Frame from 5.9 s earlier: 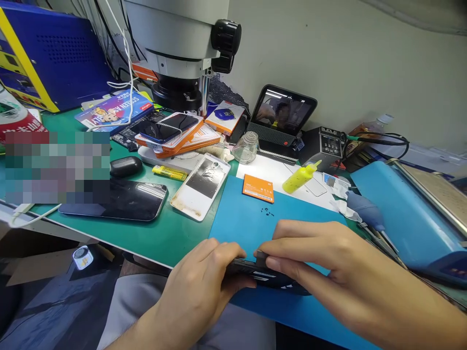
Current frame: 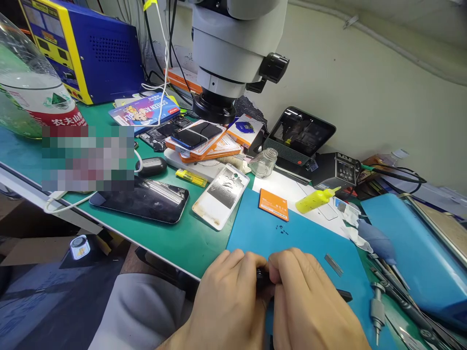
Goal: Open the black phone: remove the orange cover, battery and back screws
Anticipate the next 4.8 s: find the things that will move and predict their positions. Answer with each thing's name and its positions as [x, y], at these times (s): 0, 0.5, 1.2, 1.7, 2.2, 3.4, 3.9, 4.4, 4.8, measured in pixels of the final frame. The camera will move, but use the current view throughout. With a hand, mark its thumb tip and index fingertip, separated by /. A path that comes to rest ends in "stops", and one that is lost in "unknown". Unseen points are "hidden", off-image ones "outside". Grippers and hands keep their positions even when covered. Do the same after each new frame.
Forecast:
black phone: [269, 280] [280, 281] [266, 278] [283, 284] [287, 289] [317, 316] [315, 308] [312, 301] [315, 309]
left hand: [254, 287]/[269, 283] [253, 277]/[266, 278] [254, 285]/[265, 288] [260, 274]/[270, 273] [252, 272]/[264, 235] outside [309, 305]/[307, 288] [297, 286]/[284, 259] [286, 280]/[286, 265]

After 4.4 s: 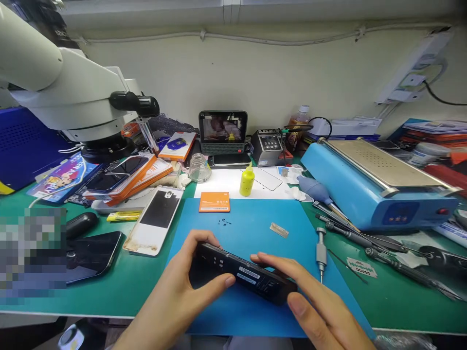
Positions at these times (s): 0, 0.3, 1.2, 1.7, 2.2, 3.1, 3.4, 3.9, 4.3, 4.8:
black phone: [243, 273] [245, 280] [239, 276] [241, 267] [232, 265] [235, 263] [235, 264] [236, 263] [236, 261] [238, 265]
thin metal razor blade: [279, 230] [279, 230] [271, 232] [266, 228] [242, 254] [243, 252] [242, 254] hidden hidden hidden
left hand: [225, 266]/[215, 247] [219, 265]/[213, 252] [212, 265]/[212, 261] [220, 261]/[214, 252] [217, 260]/[216, 254] stops

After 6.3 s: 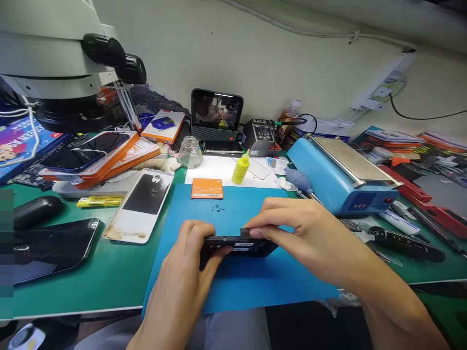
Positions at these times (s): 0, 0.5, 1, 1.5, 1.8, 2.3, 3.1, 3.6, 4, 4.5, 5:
thin metal razor blade: [246, 233] [253, 232] [251, 232] [274, 223] [285, 241] [274, 245] [270, 240] [267, 236] stops
left hand: [218, 242]/[214, 239] [218, 241]/[214, 236] [218, 241]/[212, 237] [221, 248]/[212, 241] [224, 252]/[212, 243] [216, 250]/[213, 241] [216, 246]/[212, 238] stops
right hand: [254, 225]/[244, 237] [274, 233]/[256, 237] [254, 226]/[250, 238] [279, 213]/[271, 217] [298, 237]/[284, 231] [302, 248]/[279, 242] [298, 245]/[273, 241] [292, 236]/[271, 242] [284, 229]/[267, 243] [291, 239]/[273, 241] [276, 231]/[264, 239]

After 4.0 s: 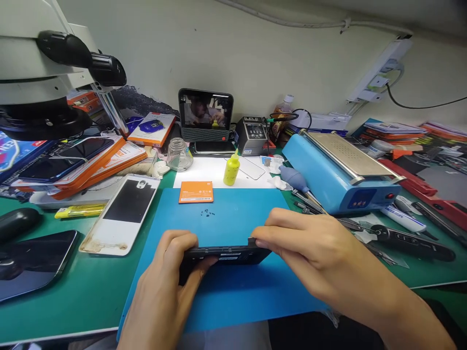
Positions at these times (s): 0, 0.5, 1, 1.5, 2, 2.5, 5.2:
black phone: [225, 256] [224, 255] [225, 254] [223, 254] [223, 251] [213, 251] [188, 270]
thin metal razor blade: [252, 242] [253, 244] [252, 243] [251, 243] [267, 214] [274, 228] [274, 228]
left hand: [204, 253]/[199, 245] [205, 251]/[201, 244] [204, 253]/[199, 246] [204, 249]/[199, 244] [208, 249]/[196, 240] [192, 246]/[188, 218] [181, 299]/[186, 268]
right hand: [271, 234]/[254, 250] [278, 245]/[259, 248] [263, 236]/[250, 247] [272, 237]/[253, 243] [269, 210]/[260, 218] [254, 274]/[249, 224] [241, 278]/[246, 241]

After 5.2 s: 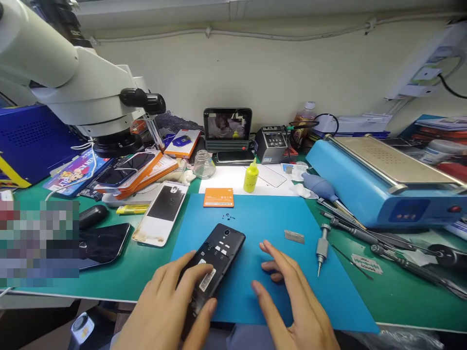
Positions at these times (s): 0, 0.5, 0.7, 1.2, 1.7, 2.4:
black phone: [211, 267] [248, 286] [255, 294] [251, 291] stops
left hand: [205, 292]/[210, 265] [234, 309]/[248, 266] unknown

